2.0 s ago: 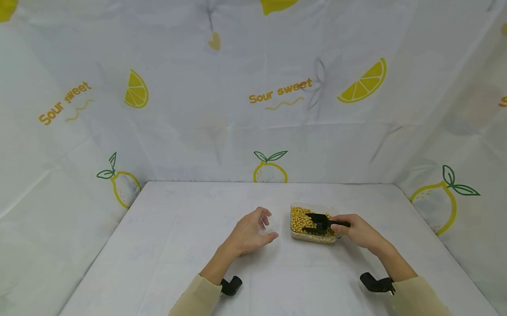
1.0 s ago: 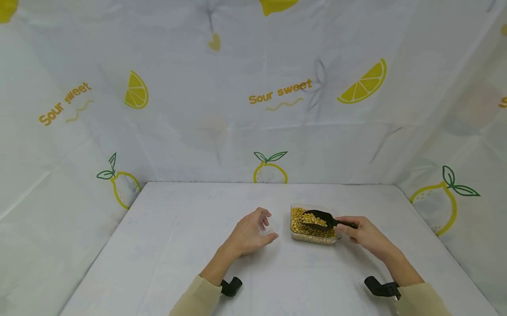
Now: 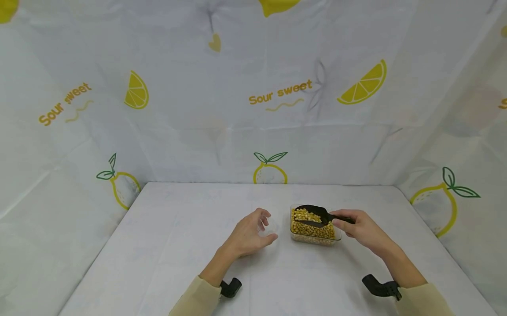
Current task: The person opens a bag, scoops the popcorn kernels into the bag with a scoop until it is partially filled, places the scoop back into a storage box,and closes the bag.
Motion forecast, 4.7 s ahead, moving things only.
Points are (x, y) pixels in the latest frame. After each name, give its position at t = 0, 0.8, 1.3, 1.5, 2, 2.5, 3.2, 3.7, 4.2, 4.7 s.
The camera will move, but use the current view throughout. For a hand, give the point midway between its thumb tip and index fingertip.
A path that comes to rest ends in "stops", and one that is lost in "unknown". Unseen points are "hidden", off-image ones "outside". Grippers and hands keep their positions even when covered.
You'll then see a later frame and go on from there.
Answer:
black plastic scoop: (317, 216) (303, 213) (295, 214) (291, 216) (285, 221) (283, 222) (281, 222) stops
right hand: (338, 219) (325, 215) (315, 216) (312, 218) (307, 222) (303, 223) (300, 223) (297, 226) stops

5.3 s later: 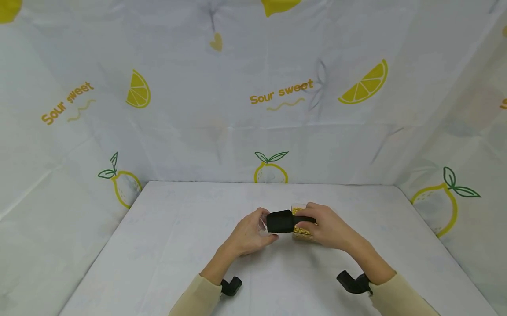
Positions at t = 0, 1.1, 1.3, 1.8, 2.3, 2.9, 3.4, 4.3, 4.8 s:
black plastic scoop: (284, 221) (308, 215) (314, 215) (321, 218) (331, 222) (333, 226) (328, 228) (322, 227) (321, 227)
right hand: (303, 224) (327, 219) (332, 218) (341, 220) (349, 224) (351, 227) (346, 229) (338, 231) (336, 231)

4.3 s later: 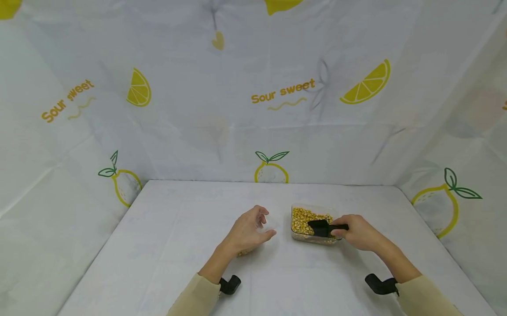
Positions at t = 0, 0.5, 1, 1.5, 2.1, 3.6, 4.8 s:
black plastic scoop: (322, 227) (322, 228) (322, 228) (321, 226) (321, 223) (323, 218) (301, 211)
right hand: (338, 231) (337, 232) (337, 230) (337, 229) (341, 226) (343, 220) (322, 213)

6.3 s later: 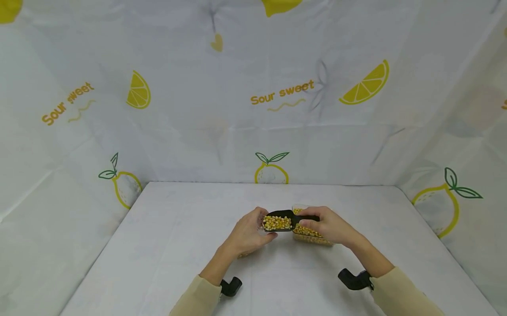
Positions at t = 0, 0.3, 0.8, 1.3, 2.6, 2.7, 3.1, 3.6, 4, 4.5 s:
black plastic scoop: (284, 220) (282, 221) (281, 221) (280, 221) (280, 221) (280, 221) (286, 221) (295, 219) (305, 219) (317, 219)
right hand: (304, 221) (302, 220) (300, 220) (297, 221) (298, 222) (299, 222) (306, 221) (316, 221) (325, 222) (337, 221)

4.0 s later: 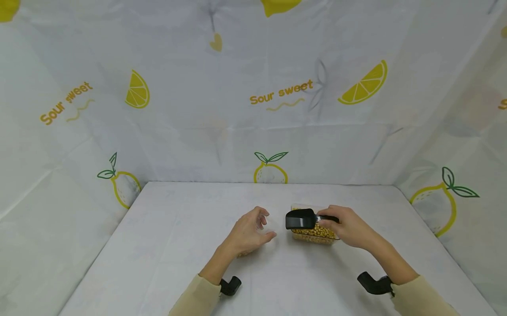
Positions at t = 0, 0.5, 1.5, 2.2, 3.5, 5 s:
black plastic scoop: (304, 219) (316, 219) (331, 217) (326, 219) (320, 221) (319, 217)
right hand: (324, 221) (336, 220) (350, 219) (343, 220) (336, 223) (339, 220)

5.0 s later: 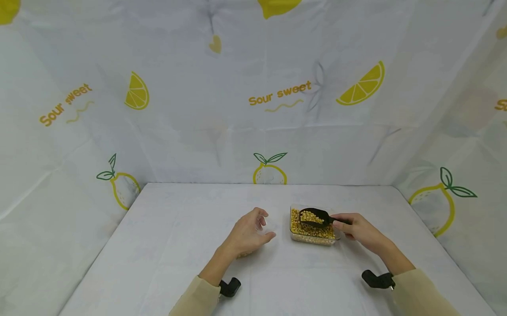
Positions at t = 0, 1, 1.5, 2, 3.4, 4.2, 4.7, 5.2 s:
black plastic scoop: (318, 218) (317, 216) (309, 215) (299, 214) (282, 219) (280, 220) stops
right hand: (338, 221) (338, 218) (330, 216) (321, 215) (301, 219) (297, 219) stops

